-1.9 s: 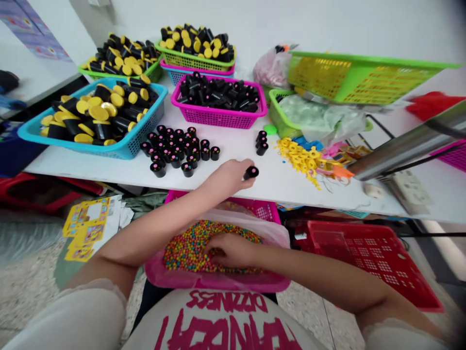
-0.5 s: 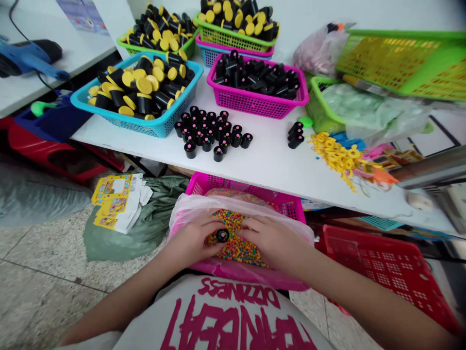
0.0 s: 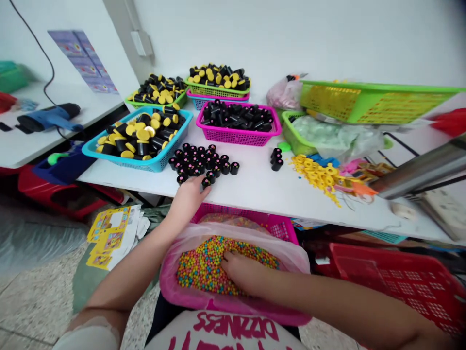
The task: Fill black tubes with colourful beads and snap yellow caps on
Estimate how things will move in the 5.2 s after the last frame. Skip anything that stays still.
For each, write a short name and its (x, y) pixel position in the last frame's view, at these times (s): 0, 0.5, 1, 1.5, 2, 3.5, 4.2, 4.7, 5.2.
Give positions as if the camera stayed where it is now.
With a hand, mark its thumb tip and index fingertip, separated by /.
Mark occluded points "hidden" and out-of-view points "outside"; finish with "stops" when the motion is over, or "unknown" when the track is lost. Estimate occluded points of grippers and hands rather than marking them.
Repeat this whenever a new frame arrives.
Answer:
black tube with pink centre: (206, 183) (218, 176) stops
black tube with pink centre: (277, 165) (279, 163) (261, 201) (213, 267) (215, 259) (217, 182) stops
black tube with pink centre: (275, 158) (275, 158) (275, 158) (275, 158) (275, 158) (258, 189) (206, 271) (210, 255) (208, 179)
left hand: (210, 185)/(207, 175) (282, 172)/(280, 160) (266, 206)/(273, 195) (214, 276)/(221, 263) (215, 269)/(222, 253) (262, 192)/(265, 183) (209, 277)/(216, 262) (210, 259)/(215, 245) (210, 187)/(208, 172)
right hand: (232, 270)/(226, 271) (235, 275)/(227, 272) (240, 275)/(228, 268) (226, 263)/(214, 263) (235, 254)/(219, 253) (241, 267)/(228, 263) (215, 275)/(204, 269) (258, 269)/(246, 271) (234, 277)/(225, 273)

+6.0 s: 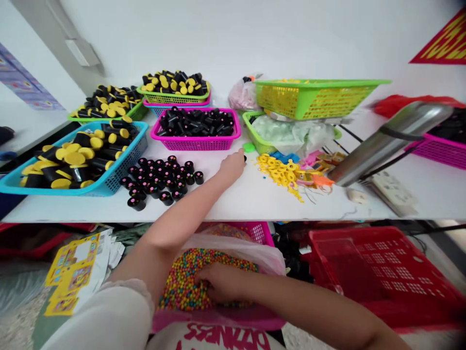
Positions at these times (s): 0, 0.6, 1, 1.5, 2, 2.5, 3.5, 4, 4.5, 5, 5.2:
black tube with pink centre: (243, 157) (166, 294) (167, 298) (156, 270) (216, 199) (205, 201) (197, 220) (198, 223) (200, 217) (215, 194) (218, 194)
yellow snap cap: hidden hidden hidden hidden hidden (278, 175) (193, 212) (196, 213) (199, 215) (218, 194) (223, 193)
left hand: (244, 163)/(244, 153) (168, 301)/(172, 284) (169, 309)/(176, 289) (156, 279)/(162, 257) (218, 206)/(222, 199) (213, 205)/(208, 200) (196, 206)/(200, 199) (198, 205)/(201, 202) (201, 226)/(202, 212) (203, 184)/(207, 173) (201, 176)/(199, 170)
right hand: (209, 291)/(195, 287) (186, 289)/(176, 286) (169, 306)/(161, 298) (211, 300)/(190, 303) (290, 183)/(286, 181) (277, 173)/(273, 171) (200, 230)/(193, 209) (206, 225)/(195, 210) (207, 216)/(201, 199) (221, 193)/(218, 193) (224, 190)/(220, 194)

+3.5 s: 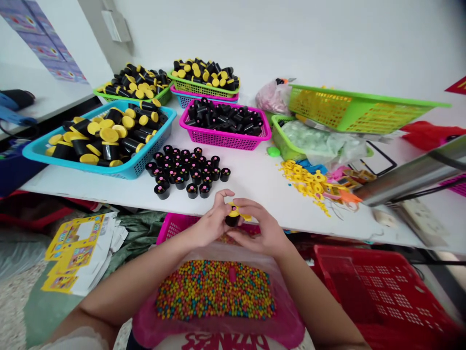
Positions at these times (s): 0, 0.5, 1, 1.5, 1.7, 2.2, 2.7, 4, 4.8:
black tube with pink centre: (232, 220) (237, 224) (241, 217) (253, 196) stops
black tube with pink centre: (225, 174) (225, 174) (225, 174) (225, 174) (225, 174) (236, 177) (251, 231) (229, 211) (237, 222)
yellow snap cap: (234, 212) (238, 214) (243, 217) (258, 196) (261, 196) (257, 189) stops
left hand: (233, 205)/(233, 197) (237, 204)/(236, 201) (242, 228)/(243, 213) (238, 183)/(240, 172) (230, 174)/(226, 167) (239, 181)/(237, 176) (257, 242)/(260, 231) (235, 216)/(235, 201) (235, 206)/(241, 208)
right hand: (233, 231)/(235, 209) (242, 227)/(238, 210) (249, 218)/(238, 199) (259, 196)/(252, 195) (261, 193)/(253, 195) (265, 182)/(255, 184) (304, 171)/(301, 177) (238, 205)/(233, 205) (229, 239)/(234, 208)

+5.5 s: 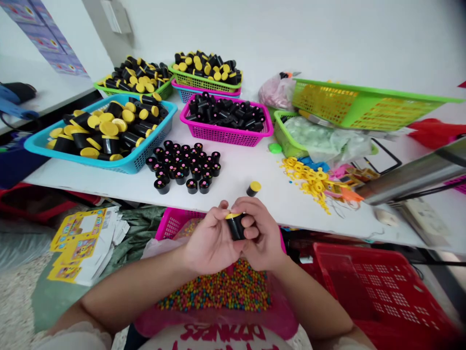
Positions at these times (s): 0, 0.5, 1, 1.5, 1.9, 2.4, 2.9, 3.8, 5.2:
black tube with pink centre: (191, 186) (191, 186) (191, 186) (191, 186) (192, 185) (194, 193) (225, 212) (231, 237) (240, 195)
black tube with pink centre: (236, 227) (238, 233) (246, 207) (249, 193) stops
yellow snap cap: (234, 215) (239, 219) (247, 201) (250, 188) stops
yellow snap cap: hidden hidden hidden hidden (330, 186) (269, 192) (229, 210) (234, 229) (242, 191)
left hand: (235, 210)/(235, 213) (235, 216)/(244, 210) (245, 207)/(233, 189) (255, 202)/(248, 178) (195, 185)/(189, 176) (204, 197)/(200, 187) (229, 218)/(226, 206) (230, 213)/(231, 208) (213, 193)/(201, 174)
right hand: (237, 237)/(234, 213) (230, 247)/(237, 212) (266, 202)/(286, 166) (316, 190)/(317, 190) (325, 182)/(323, 181) (278, 191)/(274, 177) (235, 209)/(235, 206) (240, 238)/(233, 226) (310, 187)/(315, 186)

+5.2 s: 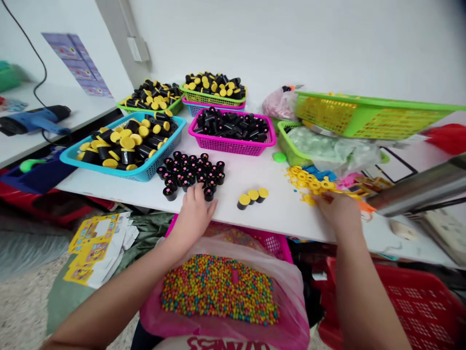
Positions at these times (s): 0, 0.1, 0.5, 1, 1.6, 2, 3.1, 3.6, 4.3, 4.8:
black tube with pink centre: (208, 193) (208, 193) (214, 199) (232, 218) (228, 217) (229, 225) (235, 248) (237, 226) (236, 204) (236, 204)
yellow snap cap: hidden hidden hidden (331, 200) (234, 225) (233, 225) (236, 245) (238, 222) (237, 200) (237, 200)
left hand: (216, 200)/(206, 182) (214, 198)/(205, 186) (220, 204)/(214, 198) (239, 225)/(238, 214) (231, 226)/(233, 209) (233, 237)/(233, 201) (231, 256)/(231, 208) (240, 232)/(232, 198) (216, 186)/(209, 177) (215, 191)/(211, 190)
right hand: (315, 195)/(321, 195) (314, 195)/(320, 195) (321, 200)/(314, 196) (332, 196)/(329, 196) (242, 215)/(252, 206) (243, 219)/(252, 213) (249, 259)/(249, 219) (272, 221)/(269, 203) (314, 191)/(318, 189) (307, 190)/(299, 194)

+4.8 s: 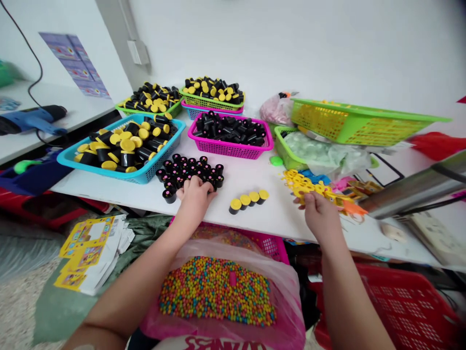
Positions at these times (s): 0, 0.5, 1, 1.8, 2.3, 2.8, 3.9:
black tube with pink centre: (210, 186) (221, 214) (225, 229) (227, 245) (230, 253) (230, 232) (228, 206)
yellow snap cap: (301, 199) (246, 205) (230, 228) (228, 237) (233, 244) (231, 228) (229, 202)
left hand: (215, 194)/(211, 193) (227, 220)/(226, 208) (228, 234)/(231, 224) (223, 227)/(223, 223) (224, 234)/(225, 228) (228, 231)/(236, 221) (222, 180)/(223, 176)
right hand: (303, 194)/(296, 197) (249, 206)/(253, 203) (235, 224)/(238, 225) (235, 249)/(231, 226) (237, 261)/(236, 237) (232, 234)/(224, 220) (316, 173)/(320, 173)

